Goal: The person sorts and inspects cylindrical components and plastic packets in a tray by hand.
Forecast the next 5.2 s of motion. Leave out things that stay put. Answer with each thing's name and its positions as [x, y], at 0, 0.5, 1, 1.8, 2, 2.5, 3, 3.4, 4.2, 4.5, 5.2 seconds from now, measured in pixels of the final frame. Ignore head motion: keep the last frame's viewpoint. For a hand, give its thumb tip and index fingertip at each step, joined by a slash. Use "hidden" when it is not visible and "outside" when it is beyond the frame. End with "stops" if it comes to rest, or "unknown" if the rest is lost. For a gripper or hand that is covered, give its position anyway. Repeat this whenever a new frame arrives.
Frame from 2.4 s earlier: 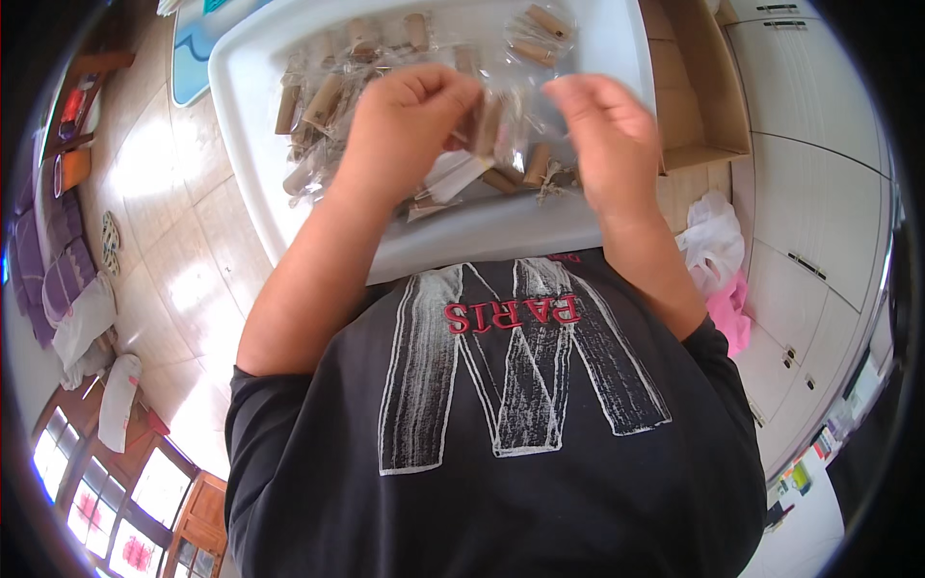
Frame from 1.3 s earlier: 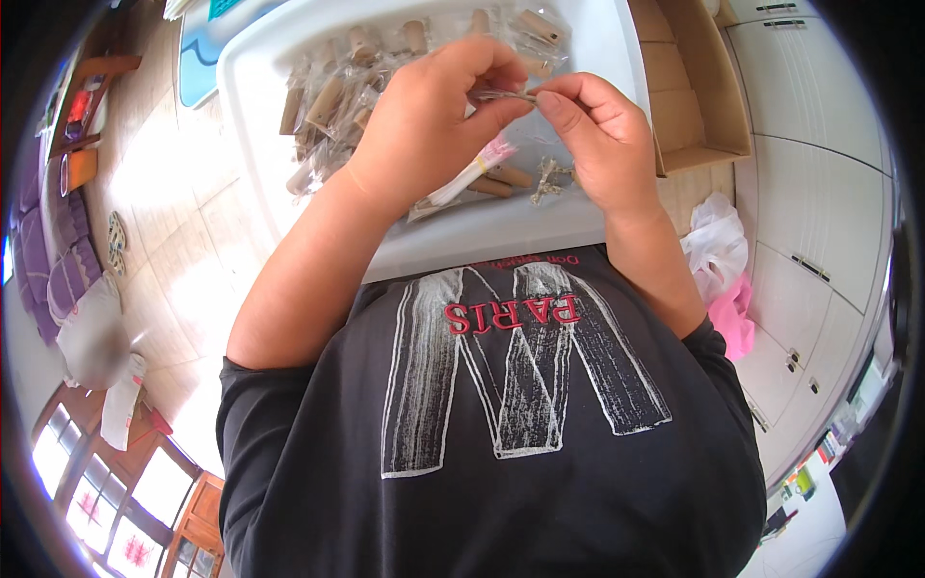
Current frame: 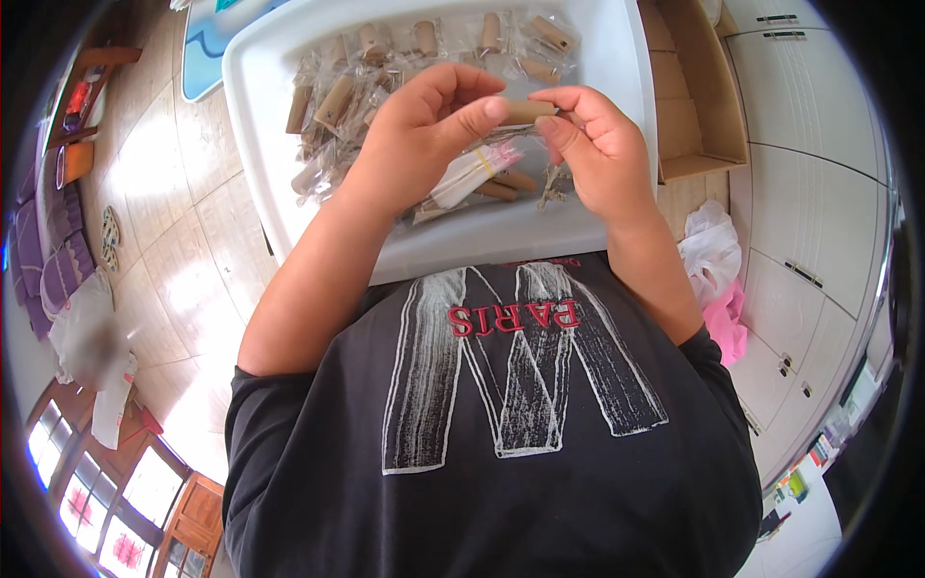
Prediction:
brown cylinder with cord: [526, 111] [533, 104] [604, 68] [539, 91] [523, 99] [505, 130] [501, 144] [497, 144] [484, 127] [483, 135] [494, 148]
small clear plastic bag: hidden hidden hidden [458, 148] [456, 145] [468, 159] [468, 173] [473, 173] [490, 137] [487, 141] [495, 147]
left hand: [498, 106]/[501, 90] [498, 100]/[507, 94] [433, 167]/[423, 167] [442, 140]/[431, 146] [442, 135]/[431, 139] [467, 153]/[459, 151] [487, 143]/[491, 143] [497, 128]/[502, 121] [490, 97]/[481, 73] [495, 105]/[468, 75] [480, 88]/[497, 95]
right hand: [539, 122]/[531, 105] [548, 110]/[540, 103] [617, 95]/[573, 76] [566, 102]/[551, 85] [550, 109]/[539, 96] [529, 130]/[520, 119] [522, 143]/[505, 135] [515, 140]/[509, 128] [570, 101]/[566, 78] [514, 129]/[509, 110] [523, 124]/[521, 126]

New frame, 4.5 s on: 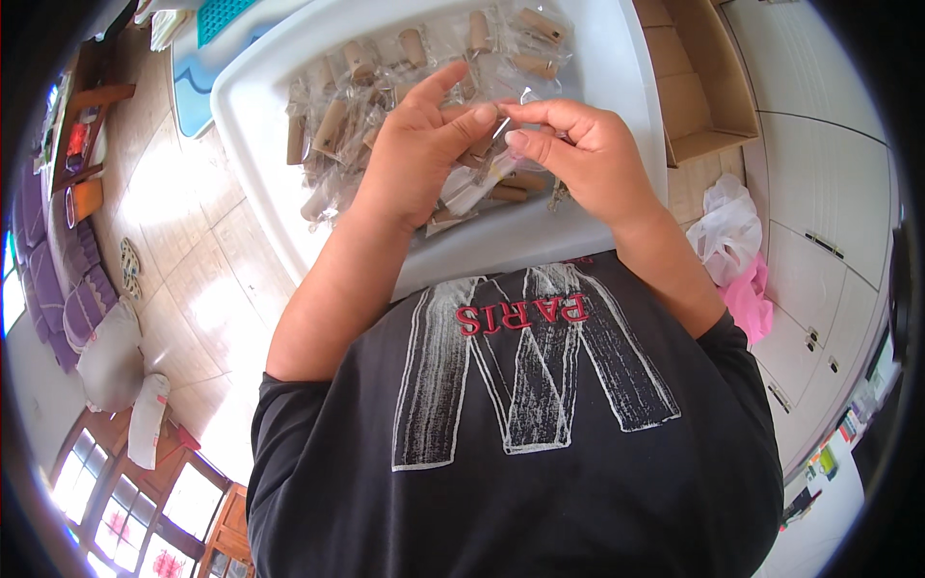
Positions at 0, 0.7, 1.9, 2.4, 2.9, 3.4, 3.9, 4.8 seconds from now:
brown cylinder with cord: [484, 140] [497, 154] [480, 140] [502, 149] [501, 150] [490, 93] [491, 51] [491, 51]
brown cylinder with cord: hidden hidden [580, 122] [580, 122] [580, 122] [580, 122] [594, 128] [600, 121]
small clear plastic bag: [490, 146] [499, 152] [488, 137] [508, 146] [507, 147] [488, 90] [492, 50] [492, 50]
left hand: [491, 111]/[462, 80] [474, 95]/[494, 98] [467, 95]/[481, 88] [477, 104]/[488, 97] [462, 115]/[482, 112] [457, 88]/[459, 79] [563, 111]/[587, 100] [575, 141]/[571, 106]
right hand: [514, 134]/[507, 114] [523, 127]/[521, 128] [620, 65]/[604, 66] [537, 106]/[531, 108] [531, 106]/[520, 110] [655, 75]/[620, 64] [767, 162]/[749, 152] [681, 146]/[702, 117]

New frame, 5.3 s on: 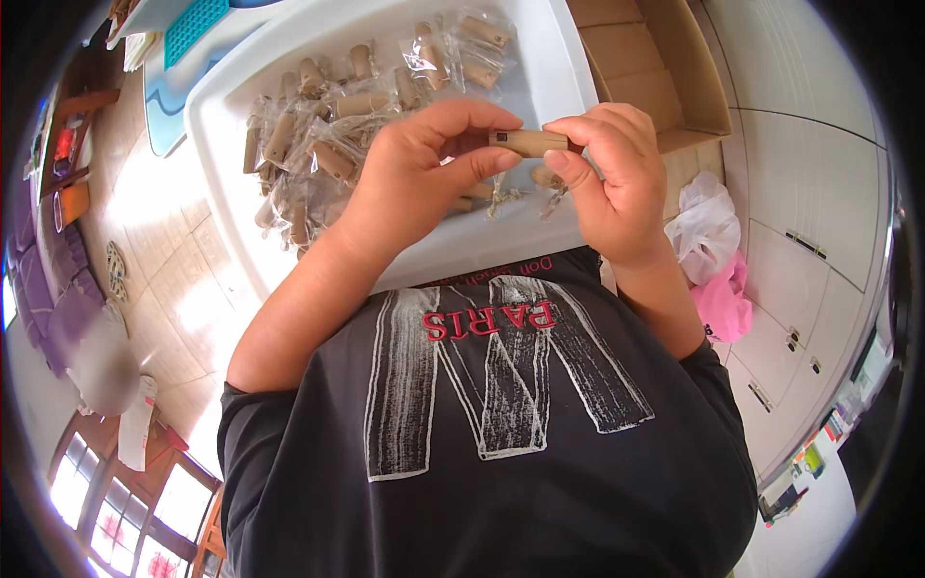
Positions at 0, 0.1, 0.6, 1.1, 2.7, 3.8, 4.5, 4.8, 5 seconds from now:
brown cylinder with cord: [529, 142] [527, 136] [472, 70] [465, 56] [467, 70] [409, 114] [394, 147] [386, 153] [383, 150]
small clear plastic bag: hidden hidden hidden hidden hidden [394, 147] [412, 155] [405, 155] [405, 148]
bundle of clear bags with pink ends: [419, 188] [419, 188] [419, 188] [419, 188] [402, 176] [366, 185] stops
left hand: [508, 160]/[510, 127] [509, 155]/[511, 125] [445, 76]/[457, 68] [456, 66]/[461, 64] [350, 181]/[358, 170] [389, 148]/[385, 141] [406, 118]/[425, 111] [399, 110]/[416, 107] [396, 107]/[414, 101]
right hand: [550, 151]/[560, 133] [548, 146]/[556, 128] [543, 122]/[541, 90] [536, 71]/[514, 56] [499, 71]/[491, 60] [449, 128]/[441, 94] [435, 123]/[443, 115] [434, 128]/[434, 120] [434, 122]/[433, 107]

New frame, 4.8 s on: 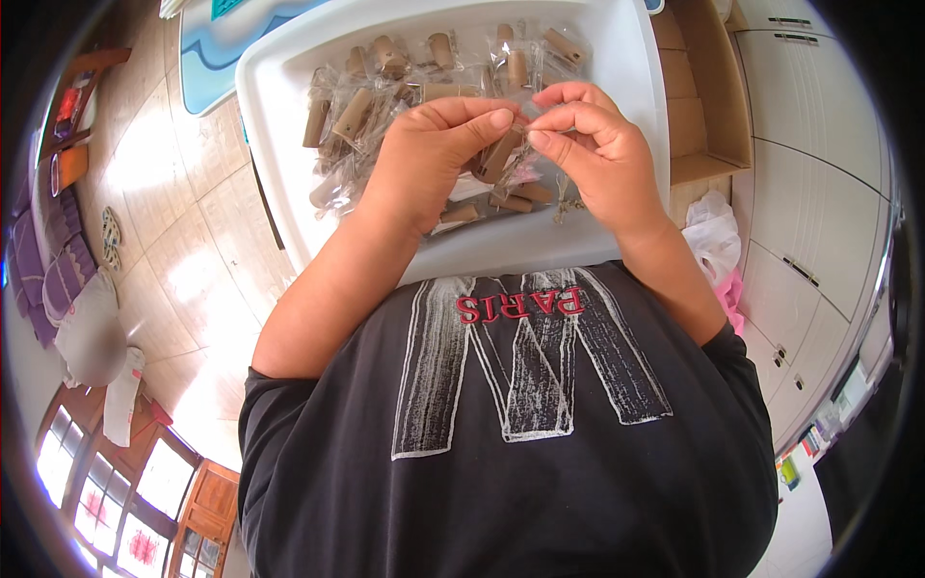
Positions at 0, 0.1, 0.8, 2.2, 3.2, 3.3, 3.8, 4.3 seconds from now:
left hand: [507, 113]/[514, 111] [504, 109]/[514, 105] [503, 110]/[523, 105] [476, 97]/[492, 97] [500, 113]/[516, 112] [497, 111]/[511, 112] [486, 97]/[502, 102] [488, 102]/[500, 105]
right hand: [537, 138]/[535, 129] [537, 131]/[538, 117] [629, 56]/[610, 59] [523, 148]/[528, 115] [530, 121]/[538, 117] [530, 125]/[536, 121] [536, 125]/[543, 104] [545, 113]/[539, 113]

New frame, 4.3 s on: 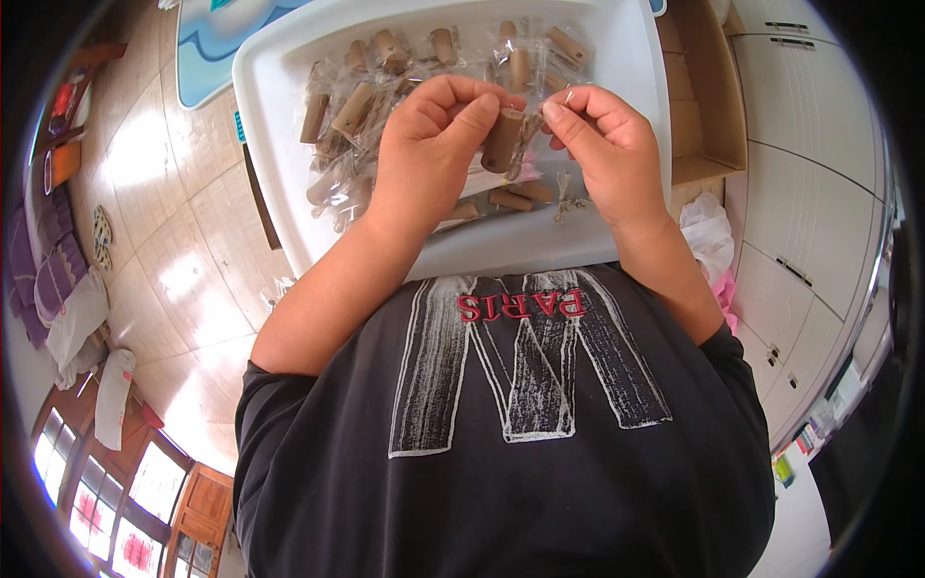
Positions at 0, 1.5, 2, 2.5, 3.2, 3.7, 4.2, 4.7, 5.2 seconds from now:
brown cylinder with cord: [503, 142] [515, 168] [525, 165] [565, 87] [556, 86] stops
brown cylinder with cord: [532, 191] [532, 191] [532, 191] [532, 191] [585, 172] [593, 184] [563, 137] [584, 148] [595, 118]
small clear plastic bag: [512, 140] [526, 169] [539, 167] [569, 86] [559, 84] stops
left hand: [495, 97]/[506, 100] [486, 131]/[508, 129] [515, 117]/[522, 121] [555, 82]/[565, 64] [572, 172]/[576, 162] [593, 185]/[614, 151] [564, 160]/[569, 119] [566, 160]/[568, 127] [450, 162]/[444, 145]
right hand: [551, 109]/[543, 110] [564, 128]/[552, 122] [570, 139]/[564, 130] [718, 218]/[719, 205] [626, 182]/[627, 147] [644, 148]/[631, 128] [611, 162]/[614, 148] [603, 152]/[599, 142] [627, 135]/[607, 110]

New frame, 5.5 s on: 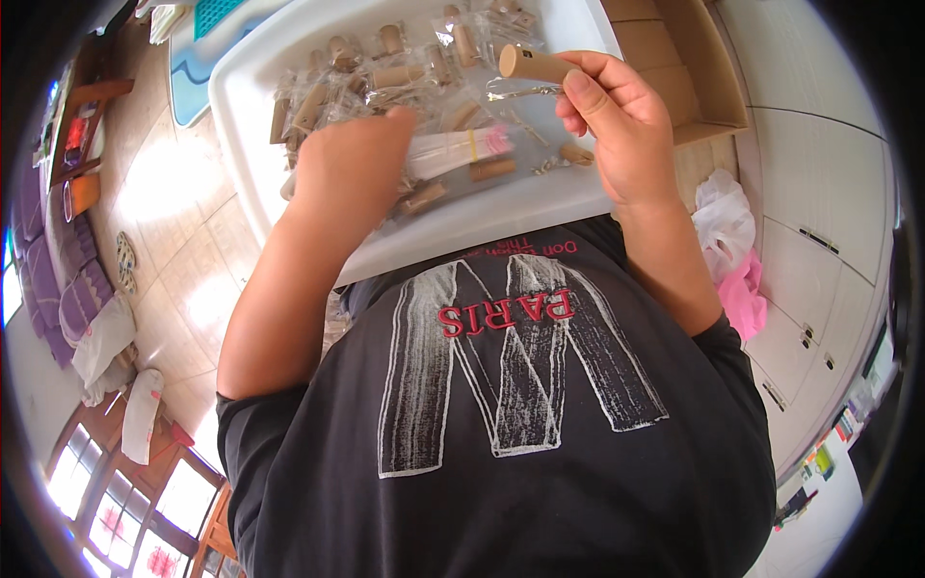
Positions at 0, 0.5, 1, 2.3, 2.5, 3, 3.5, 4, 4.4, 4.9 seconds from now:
brown cylinder with cord: [539, 65] [524, 85] [508, 84] [495, 126] [494, 122] [475, 119] [462, 112] [460, 119] [460, 120] [461, 135]
small clear plastic bag: [412, 133] [444, 139] [449, 128] [460, 160] [457, 165] [455, 164] [460, 145] [462, 146] [473, 140] [476, 133]
left hand: [391, 148]/[394, 143] [434, 137]/[419, 152] [436, 141]/[431, 143] [465, 143]/[459, 129] [473, 137]/[470, 130] [472, 129]/[483, 123] [470, 119]/[484, 113] [472, 132]/[490, 118] [480, 108]/[487, 86] [461, 99]/[484, 84]
right hand: [574, 75]/[553, 60] [555, 87]/[537, 67] [539, 93]/[525, 77] [516, 128]/[507, 114] [522, 122]/[512, 110] [498, 115]/[492, 101] [500, 91]/[495, 80] [495, 106]/[498, 99] [496, 99]/[487, 86] [493, 95]/[498, 60]

